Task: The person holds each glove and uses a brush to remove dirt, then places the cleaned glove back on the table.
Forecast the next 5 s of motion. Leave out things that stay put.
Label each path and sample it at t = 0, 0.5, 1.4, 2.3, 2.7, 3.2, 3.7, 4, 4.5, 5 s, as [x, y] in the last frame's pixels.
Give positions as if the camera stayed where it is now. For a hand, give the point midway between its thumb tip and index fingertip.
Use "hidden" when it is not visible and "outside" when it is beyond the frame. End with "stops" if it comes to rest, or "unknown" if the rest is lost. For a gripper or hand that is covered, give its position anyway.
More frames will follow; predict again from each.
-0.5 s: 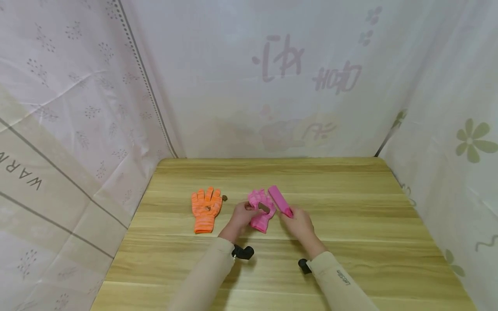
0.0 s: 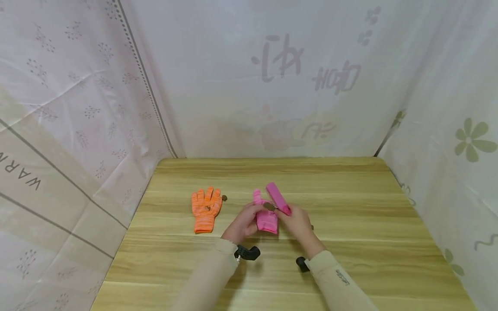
pink scrub brush: [278, 198] [280, 198] [280, 199] [269, 198] [268, 202] [276, 203] [276, 199] [271, 197] [268, 199] [271, 204]
left hand: [277, 206] [278, 203] [273, 203] [277, 201] [277, 204] [267, 201] [270, 201] [274, 203] [276, 204] [271, 202]
right hand: [288, 213] [289, 213] [289, 213] [279, 207] [280, 209] [288, 214] [288, 210] [283, 208] [279, 208] [283, 213]

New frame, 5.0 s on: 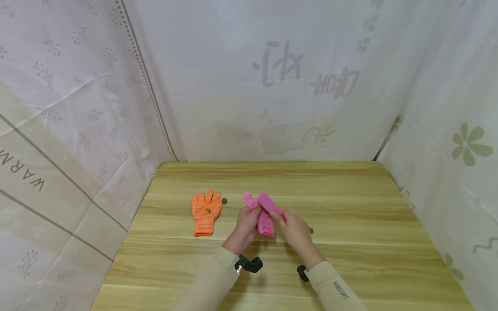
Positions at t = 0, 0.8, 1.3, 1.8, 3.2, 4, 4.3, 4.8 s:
pink knit glove: [263, 218] [255, 204] [255, 207] [256, 208] [265, 221] [265, 219] [266, 217] [267, 210]
pink scrub brush: [271, 206] [281, 206] [281, 205] [281, 205] [270, 205] [266, 204] [269, 203] [275, 198]
left hand: [271, 205] [259, 194] [260, 197] [261, 198] [274, 208] [278, 208] [278, 211] [279, 215]
right hand: [283, 215] [295, 218] [296, 217] [296, 218] [284, 222] [275, 222] [278, 221] [281, 213]

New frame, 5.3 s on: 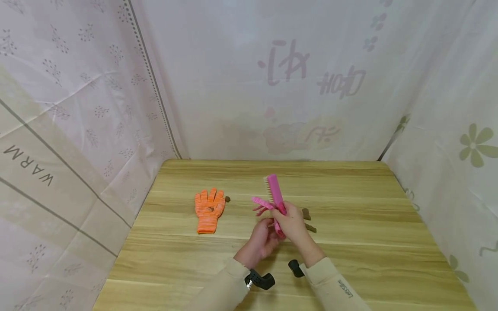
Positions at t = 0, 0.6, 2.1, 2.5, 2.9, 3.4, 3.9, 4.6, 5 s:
pink scrub brush: [276, 194] [281, 193] [288, 198] [291, 197] [284, 197] [267, 205] [267, 207] [271, 208] [272, 208]
left hand: [286, 219] [279, 211] [276, 204] [274, 201] [269, 199] [268, 199] [266, 200] [263, 201] [261, 200]
right hand: [281, 209] [286, 210] [294, 214] [299, 213] [292, 213] [277, 214] [279, 218] [284, 221] [286, 221]

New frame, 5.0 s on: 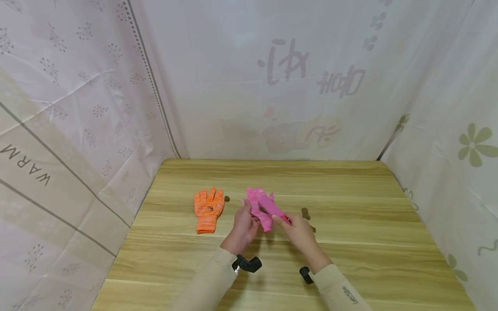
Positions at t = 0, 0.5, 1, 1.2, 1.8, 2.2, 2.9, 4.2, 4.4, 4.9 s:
pink knit glove: [259, 211] [258, 208] [264, 211] [266, 213] [270, 218] [267, 216] [265, 215] [268, 217] [266, 216] [261, 212]
left hand: [260, 199] [257, 198] [273, 205] [274, 205] [275, 207] [274, 207] [272, 208] [276, 208] [273, 206] [269, 205]
right hand: [285, 220] [288, 221] [289, 217] [284, 214] [279, 213] [282, 216] [284, 219] [281, 213] [284, 216] [289, 219]

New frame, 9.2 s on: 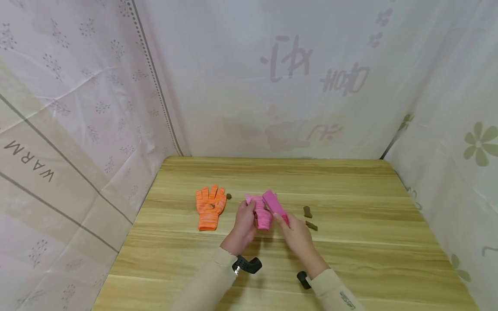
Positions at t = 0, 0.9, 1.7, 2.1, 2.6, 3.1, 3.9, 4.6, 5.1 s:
left hand: [263, 199] [271, 200] [264, 197] [264, 196] [277, 201] [276, 202] [277, 202] [268, 201] [271, 201]

